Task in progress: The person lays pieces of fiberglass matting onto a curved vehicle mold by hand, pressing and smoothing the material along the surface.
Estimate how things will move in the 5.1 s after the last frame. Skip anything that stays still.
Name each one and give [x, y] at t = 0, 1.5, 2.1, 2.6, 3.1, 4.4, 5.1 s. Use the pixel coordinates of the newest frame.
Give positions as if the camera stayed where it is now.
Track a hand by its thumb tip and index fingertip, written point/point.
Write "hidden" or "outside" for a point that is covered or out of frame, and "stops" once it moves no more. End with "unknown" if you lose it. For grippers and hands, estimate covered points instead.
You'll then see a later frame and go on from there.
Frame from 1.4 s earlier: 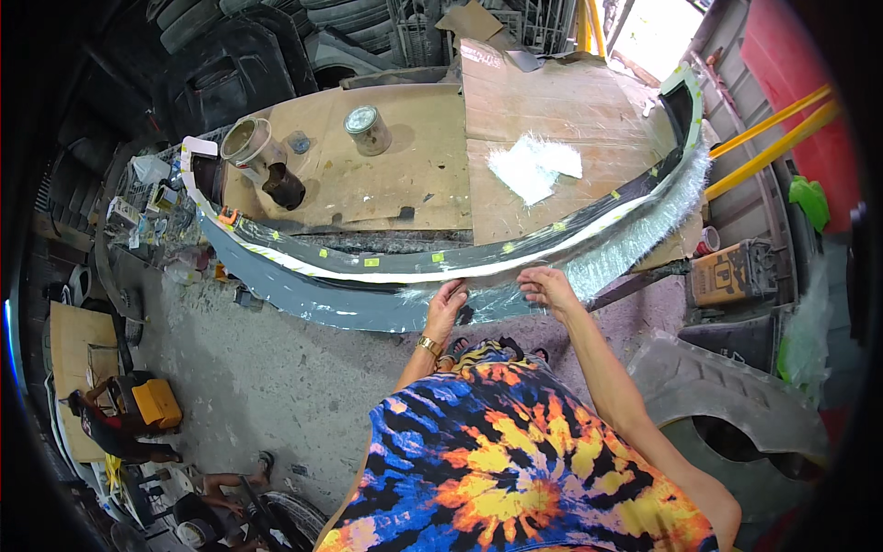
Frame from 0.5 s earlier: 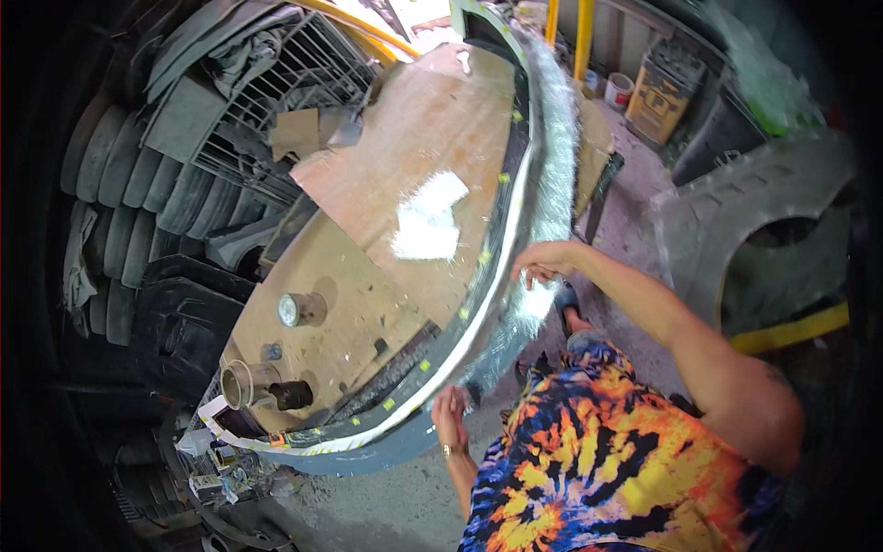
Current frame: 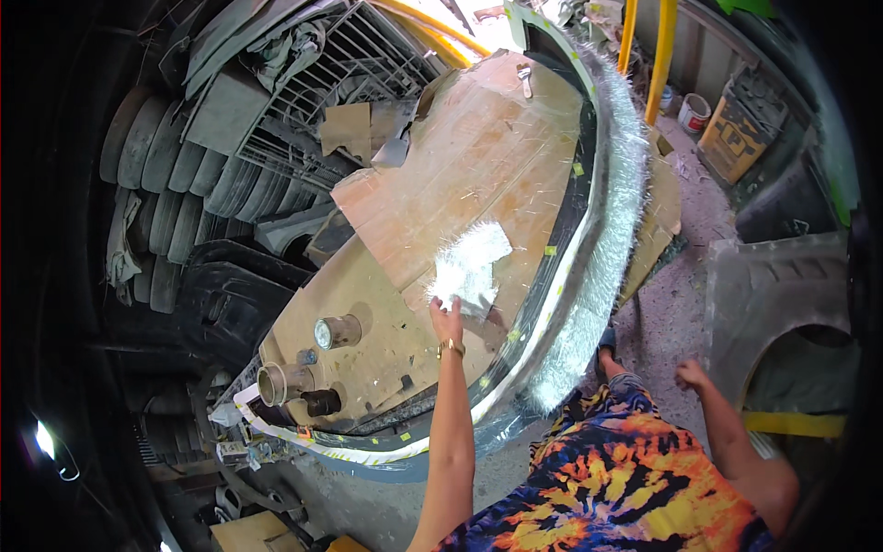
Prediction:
rectangular white fiberglass mat piece: [462, 286] [533, 490] [611, 461] [660, 341] [553, 393] [565, 427] [572, 404]
left hand: [454, 296]/[439, 297] [496, 486]/[511, 471] [578, 464]/[581, 457] [546, 434]/[541, 430] [538, 423]/[542, 417] [553, 442]/[558, 439] [553, 432]/[554, 439]
right hand: [676, 371]/[675, 375] [552, 477]/[527, 464] [595, 449]/[599, 439] [674, 326]/[668, 322] [577, 395]/[581, 388] [545, 414]/[547, 401] [579, 341]/[579, 345]

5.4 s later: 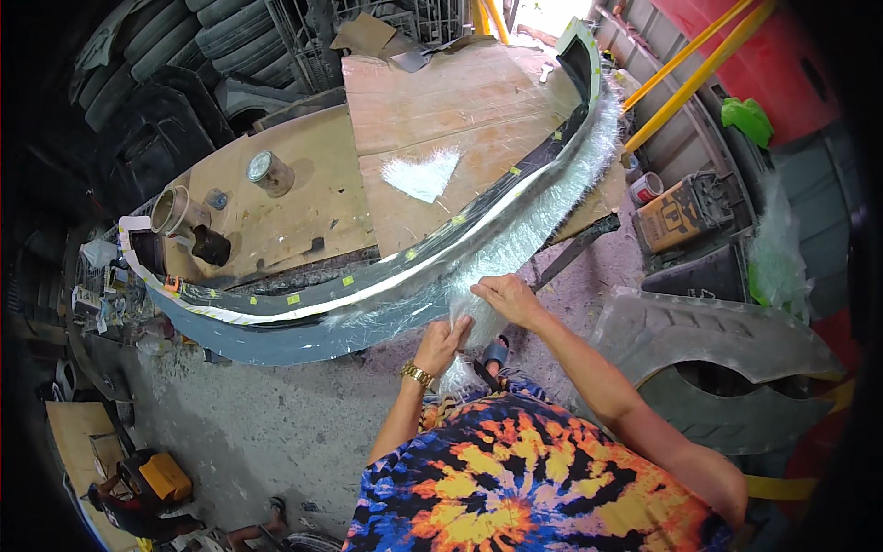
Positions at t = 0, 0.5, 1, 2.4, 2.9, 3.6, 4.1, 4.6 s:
rectangular white fiberglass mat piece: [481, 312] [480, 309] [473, 319] [439, 335] [429, 338] [456, 325] [456, 319] [456, 330]
thin frayed fiberglass mat piece: [454, 379] [450, 379] [451, 385] [429, 406] [418, 408] [431, 392] [440, 388] [438, 400]
left hand: [470, 320]/[456, 342] [461, 317]/[452, 344] [460, 329]/[458, 353] [415, 346]/[423, 367] [402, 345]/[412, 357] [428, 326]/[433, 349] [435, 326]/[442, 348] [442, 342]/[435, 364]
right hand: [475, 292]/[488, 297] [484, 282]/[493, 296] [526, 254]/[524, 264] [507, 243]/[505, 239] [481, 280]/[474, 274] [442, 291]/[445, 300] [470, 267]/[471, 279] [504, 231]/[503, 239]

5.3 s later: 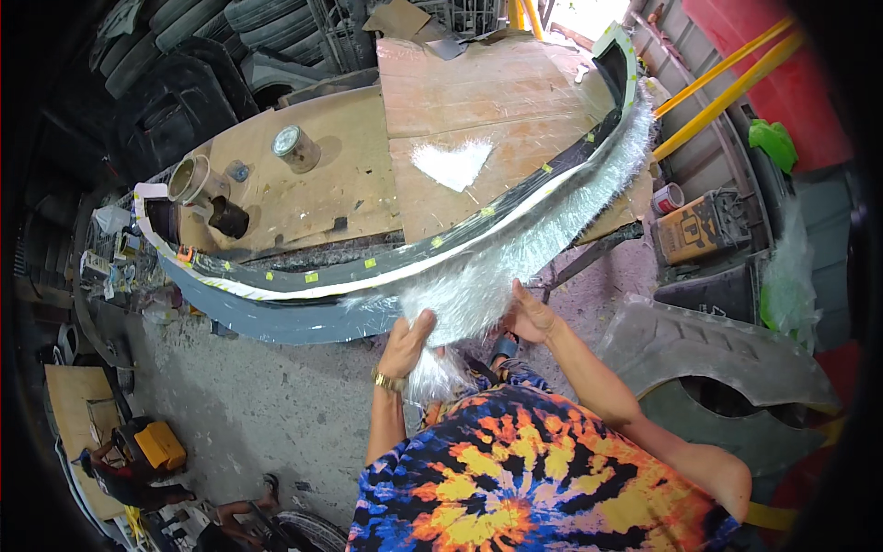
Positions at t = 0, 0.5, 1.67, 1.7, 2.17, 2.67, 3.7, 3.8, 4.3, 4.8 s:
thin frayed fiberglass mat piece: [435, 375] [443, 350] [408, 340] [407, 340] [409, 342] [428, 343] [470, 345] [472, 353] [450, 351] [376, 340]
left hand: [425, 309]/[434, 318] [429, 309]/[428, 318] [440, 320]/[440, 312] [440, 320]/[441, 312] [445, 323]/[448, 301] [438, 326]/[442, 300] [453, 324]/[454, 292] [447, 320]/[440, 288] [437, 350]/[436, 343] [351, 352]/[354, 346]
right hand: [507, 285]/[489, 297] [485, 279]/[493, 283] [488, 282]/[501, 277] [488, 282]/[501, 277] [465, 319]/[459, 293] [488, 298]/[475, 268] [512, 284]/[502, 260] [502, 302]/[492, 283] [445, 333]/[439, 327] [417, 352]/[414, 346]

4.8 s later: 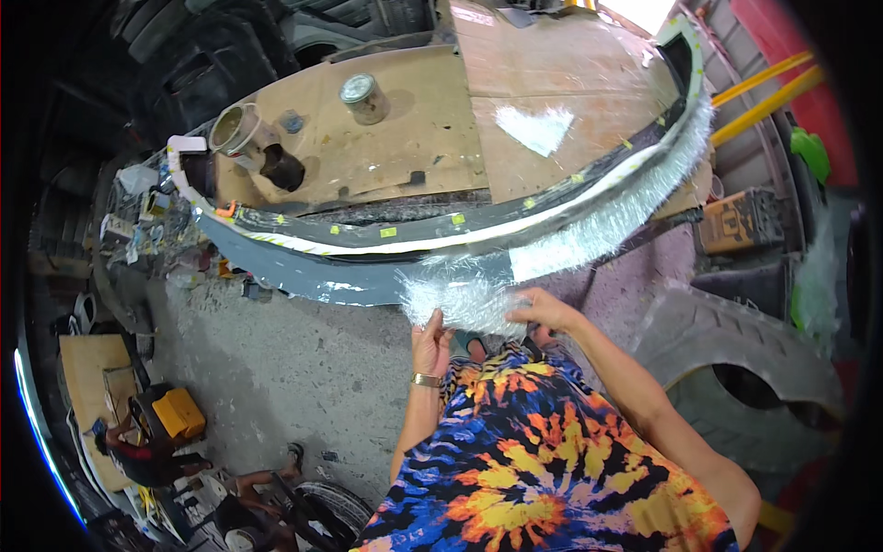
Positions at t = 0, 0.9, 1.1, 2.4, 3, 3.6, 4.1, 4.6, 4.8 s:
thin frayed fiberglass mat piece: [462, 302] [530, 308] [544, 300] [489, 272] [510, 269] [489, 271] [502, 267] stops
small tuft of fiberglass strands: hidden hidden hidden hidden hidden hidden [543, 259] [505, 270] [504, 270]
left hand: [433, 315]/[435, 309] [524, 295]/[509, 302] [533, 287]/[519, 294] [465, 285]/[451, 293] [498, 308]/[498, 275] [494, 316]/[487, 278] [481, 304]/[473, 267] [476, 275]/[485, 246] [474, 276]/[486, 246]
right hand: [508, 316]/[501, 310] [546, 286]/[544, 280] [579, 270]/[580, 263] [520, 268]/[530, 258] [552, 268]/[557, 262] [511, 269]/[499, 256] [544, 261]/[530, 248] [495, 255]/[490, 258] [496, 257]/[493, 262]

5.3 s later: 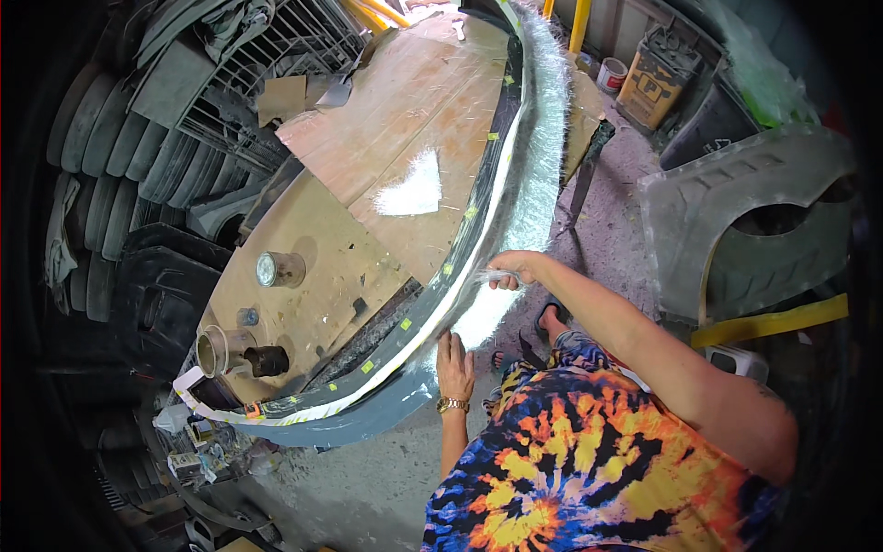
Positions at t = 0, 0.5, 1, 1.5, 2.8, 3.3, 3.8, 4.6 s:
small tuft of fiberglass strands: [495, 277] [528, 289] [459, 345] [490, 318] [503, 335] [528, 355] [510, 360] [453, 364]
left hand: [470, 353]/[455, 335] [468, 366]/[446, 347] [439, 366]/[423, 350] [454, 359]/[450, 339] [494, 338]/[493, 336] [509, 355]/[513, 355] [493, 355]/[494, 364] [445, 352]/[440, 361]
right hand: [487, 273]/[487, 281] [513, 287]/[505, 298] [449, 344]/[440, 347] [480, 318]/[476, 325] [506, 324]/[501, 318] [529, 347]/[531, 343] [499, 345]/[505, 346] [482, 283]/[488, 279]

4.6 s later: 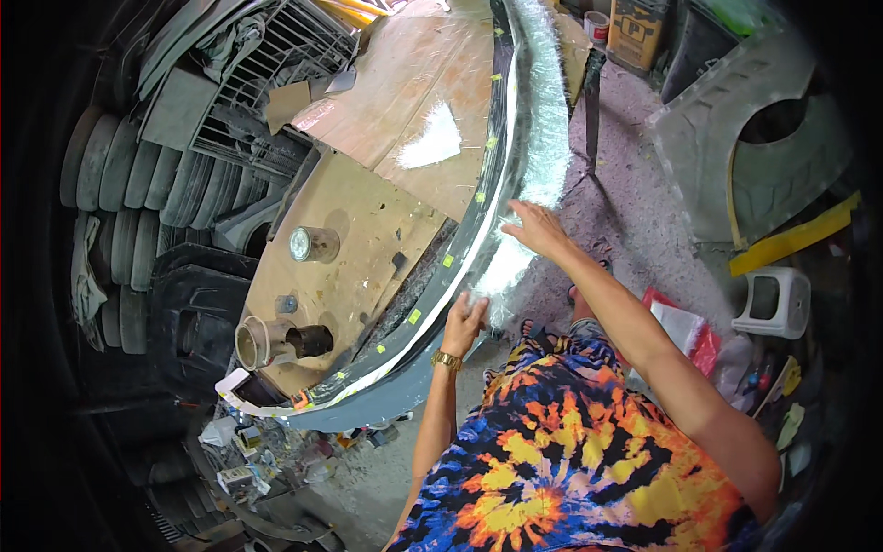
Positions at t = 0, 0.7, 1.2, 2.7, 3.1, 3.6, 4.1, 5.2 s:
left hand: [484, 298]/[480, 310] [461, 295]/[454, 299] [450, 297]/[443, 297] [478, 322]/[457, 296] [470, 298]/[462, 275] [507, 310]/[491, 282] [502, 314]/[489, 289] [519, 311]/[520, 314]
right hand: [510, 218]/[516, 215] [475, 282]/[478, 281] [468, 278]/[475, 276] [477, 276]/[469, 278] [483, 269]/[481, 275] [526, 243]/[528, 220] [545, 220]/[539, 209] [524, 322]/[508, 294]

